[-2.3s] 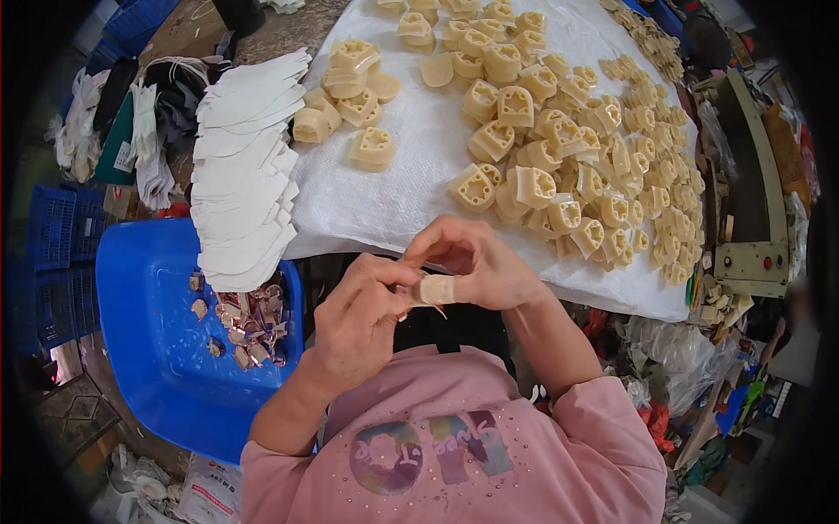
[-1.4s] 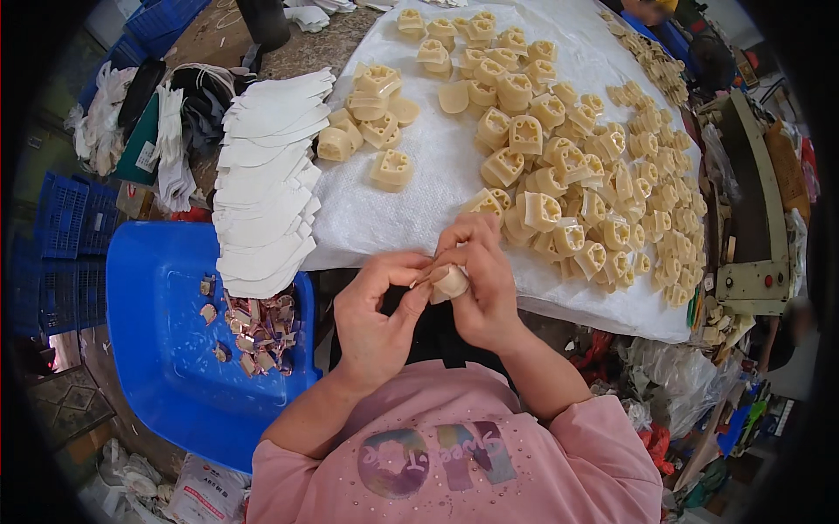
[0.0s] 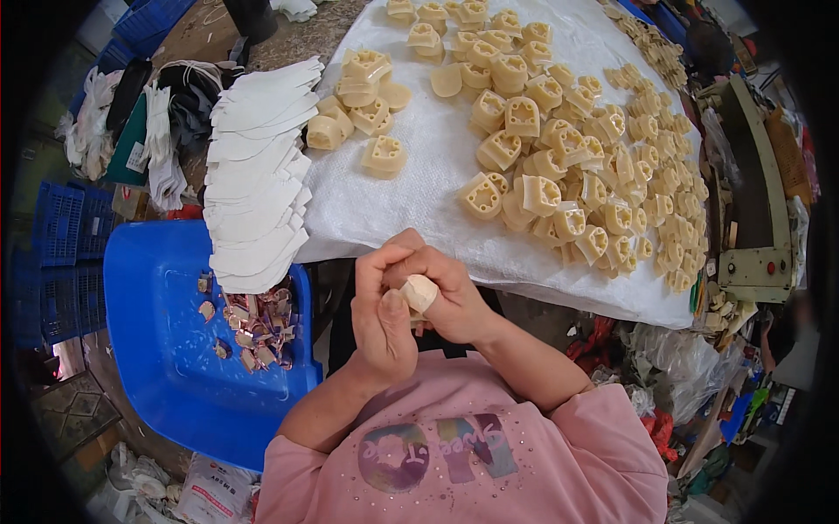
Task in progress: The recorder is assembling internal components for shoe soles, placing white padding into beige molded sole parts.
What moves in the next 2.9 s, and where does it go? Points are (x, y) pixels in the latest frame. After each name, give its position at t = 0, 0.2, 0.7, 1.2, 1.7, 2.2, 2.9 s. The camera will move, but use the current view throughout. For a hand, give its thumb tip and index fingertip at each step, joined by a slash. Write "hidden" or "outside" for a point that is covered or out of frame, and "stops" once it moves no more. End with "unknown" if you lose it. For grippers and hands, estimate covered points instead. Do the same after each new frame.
beige heel block with metallic pink wrap: (416, 314) (408, 292) (401, 272) (412, 292) (402, 277) (403, 263) (420, 285)
left hand: (394, 300)/(397, 237) (384, 280)/(384, 231) (389, 279)/(382, 219) (415, 303)/(400, 232) (407, 286)/(382, 215) (416, 286)/(394, 236) (437, 300)/(405, 265)
right hand: (399, 290)/(386, 288) (405, 296)/(379, 269) (420, 272)/(394, 244) (410, 272)/(418, 269) (430, 256)/(417, 243) (429, 258)/(421, 243) (439, 259)/(423, 260)

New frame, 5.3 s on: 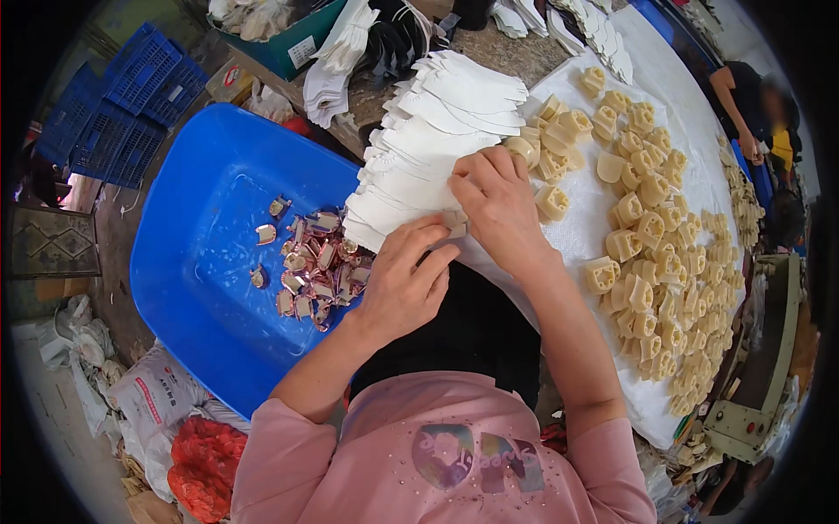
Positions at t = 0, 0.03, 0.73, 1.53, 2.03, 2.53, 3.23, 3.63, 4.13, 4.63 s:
beige molded heel block: (552, 202) (552, 202) (552, 202) (552, 202) (552, 202) hidden hidden hidden (541, 244) (588, 302)
white strip with metallic pink backing: hidden hidden (417, 195) (469, 230) (545, 280) (483, 227) (531, 205) (517, 201) (507, 203) (512, 244)
left hand: (438, 266)/(451, 250) (438, 266)/(451, 250) (430, 262)/(446, 247) (450, 249)/(438, 193) (453, 258)/(485, 241) (461, 215)/(486, 203) (530, 204)/(536, 177) (522, 205)/(531, 185) (500, 195)/(518, 189) (506, 244)/(527, 233)
right hand: (466, 205)/(459, 190) (465, 203)/(458, 187) (480, 202)/(467, 194) (537, 239)/(530, 212) (566, 271)/(578, 267) (536, 241)/(543, 220) (539, 219)/(545, 201) (537, 264)/(558, 230) (529, 267)/(534, 235) (581, 314)/(615, 293)

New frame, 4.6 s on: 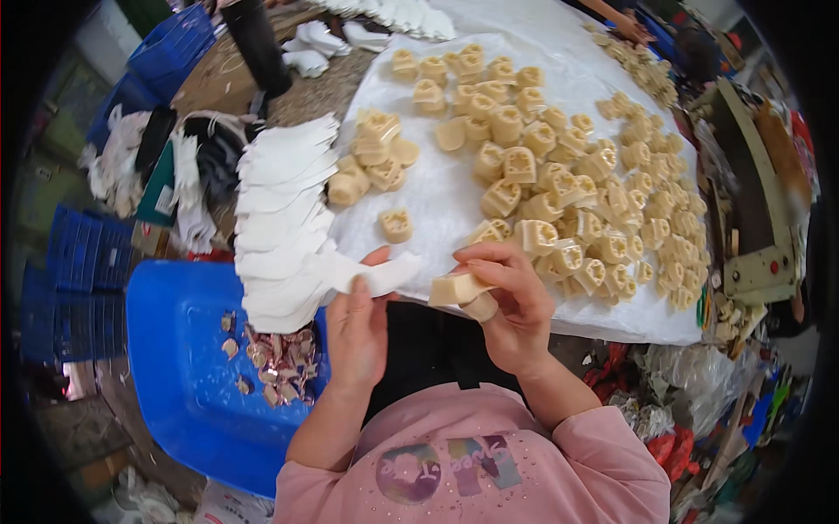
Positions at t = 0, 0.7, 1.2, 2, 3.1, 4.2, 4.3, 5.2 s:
beige molded heel block: (455, 288) (424, 316) (416, 300) (416, 301) (416, 309) (398, 295) (394, 300) (431, 307)
white strip with metallic pink backing: (367, 274) (381, 302) (383, 295) (409, 312) (405, 306) (413, 276) (419, 271) (443, 302)
left hand: (357, 279)/(381, 254) (385, 316)/(410, 285) (363, 304)/(371, 285) (404, 311)/(401, 288) (400, 317)/(397, 306) (389, 312)/(391, 310) (385, 314)/(389, 315) (435, 325)/(439, 325)
right hand: (461, 300)/(467, 269) (433, 310)/(436, 301) (434, 308)/(429, 295) (434, 305)/(420, 294) (432, 316)/(423, 306) (424, 331)/(424, 307) (439, 331)/(448, 301) (454, 310)/(439, 302)

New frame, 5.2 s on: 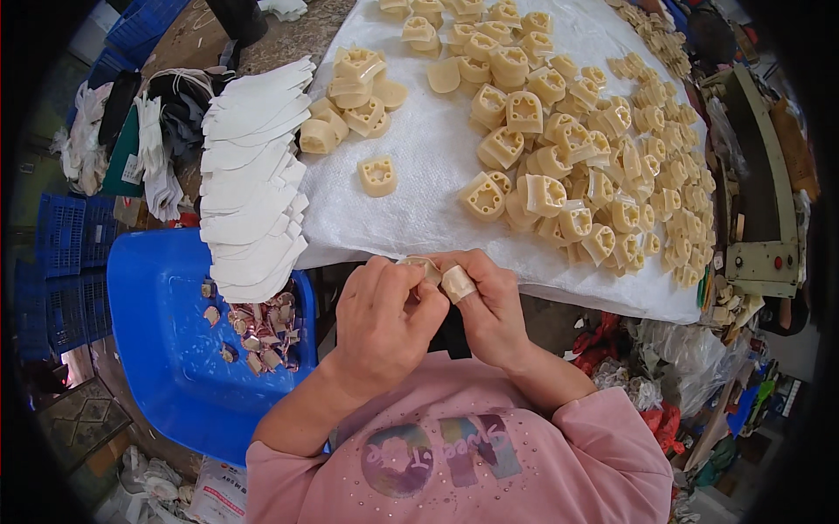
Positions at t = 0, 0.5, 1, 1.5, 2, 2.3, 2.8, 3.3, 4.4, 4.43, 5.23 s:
beige molded heel block: (419, 271) (424, 299) (415, 276) (430, 282) (435, 271) (425, 287) (438, 306) (415, 275) (420, 271) (422, 272) (433, 271)
white strip with metallic pink backing: (434, 266) (439, 299) (426, 260) (426, 266) (420, 268) (413, 274) (424, 297) (415, 259) (413, 291) (415, 292) (443, 287)
left hand: (424, 292)/(429, 293) (422, 300)/(407, 306) (397, 267)/(391, 259) (422, 274)/(414, 267) (425, 297)/(429, 294) (411, 285)/(420, 227) (395, 287)/(421, 231) (389, 262)/(386, 220) (423, 288)/(408, 242) (421, 291)/(409, 244) (449, 275)/(419, 257)
right hand: (446, 275)/(429, 265) (433, 294)/(417, 255) (435, 245)/(416, 225) (434, 273)/(435, 260) (446, 279)/(430, 240) (430, 307)/(421, 257) (419, 269)/(403, 273) (423, 280)/(399, 249) (444, 239)/(433, 242) (443, 243)/(434, 248) (446, 245)/(427, 240)

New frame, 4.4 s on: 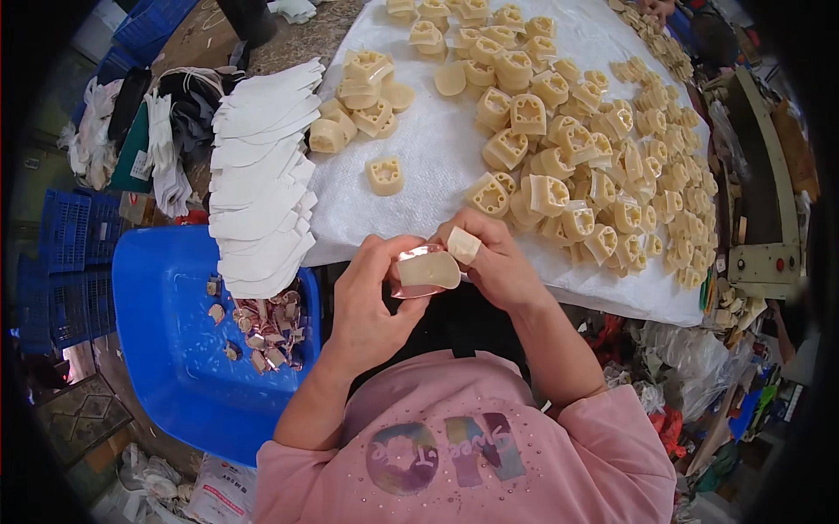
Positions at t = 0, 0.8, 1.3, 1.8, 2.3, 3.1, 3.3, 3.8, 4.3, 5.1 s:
beige molded heel block: (427, 270) (438, 268) (426, 266) (356, 282) hidden hidden hidden hidden hidden hidden
white strip with metallic pink backing: (419, 290) (448, 284) (439, 278) (372, 282) hidden hidden hidden hidden hidden hidden
beige molded heel block: (385, 176) (385, 176) (385, 176) (385, 176) (385, 176) (385, 176) (385, 176) (385, 176) (385, 176) (430, 194)
white strip with metallic pink backing: hidden hidden hidden hidden hidden hidden hidden (275, 168) (330, 234) (330, 250)
left hand: (426, 288)/(415, 242) (454, 273)/(425, 254) (447, 270)/(413, 254) (372, 288)/(334, 270) (284, 302)/(268, 283) (341, 252)/(328, 216) (343, 249)/(326, 213) (344, 252)/(321, 201) (312, 234)/(350, 208) (310, 252)/(342, 230)
right hand: (448, 241)/(439, 246) (451, 243)/(432, 238) (447, 247)/(428, 238) (384, 258)/(375, 240) (350, 198)/(319, 183) (319, 182)/(304, 173) (317, 184)/(302, 176) (333, 129)/(291, 118) (432, 207)/(398, 189) (430, 212)/(425, 179)

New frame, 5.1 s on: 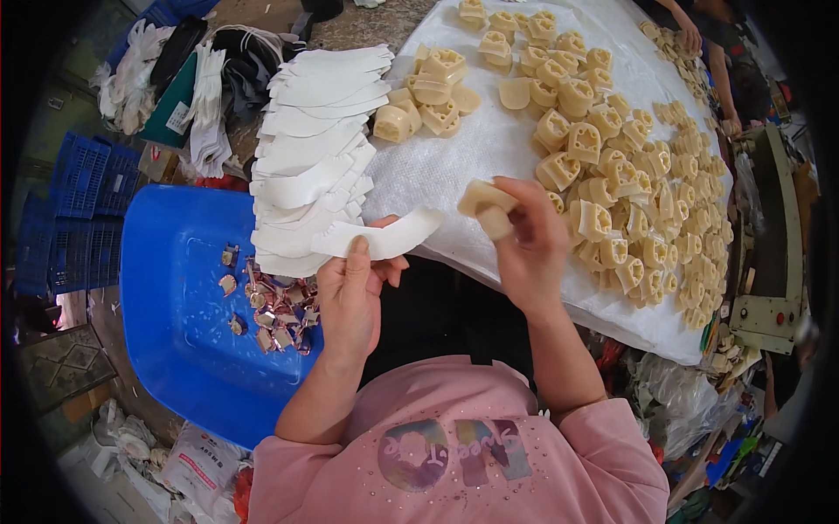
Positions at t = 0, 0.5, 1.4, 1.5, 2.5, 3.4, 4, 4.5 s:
beige molded heel block: (486, 200) (475, 281) (467, 259) (466, 257) (483, 283) (460, 263) (494, 288) (477, 293)
white strip with metallic pink backing: (379, 240) (431, 253) (433, 251) (434, 252) (466, 281) (490, 226) (509, 282) (492, 294)
left hand: (359, 238)/(392, 221) (435, 263)/(464, 243) (422, 258)/(434, 243) (422, 259)/(433, 247) (474, 281)/(467, 272) (438, 280)/(452, 278) (476, 304)/(485, 301) (458, 294)/(451, 297)
right hand: (482, 218)/(485, 186) (479, 276)/(497, 264) (486, 278)/(486, 266) (485, 282)/(481, 270) (477, 293)/(479, 280) (494, 294)/(505, 267) (523, 286)/(495, 271) (508, 278)/(485, 260)

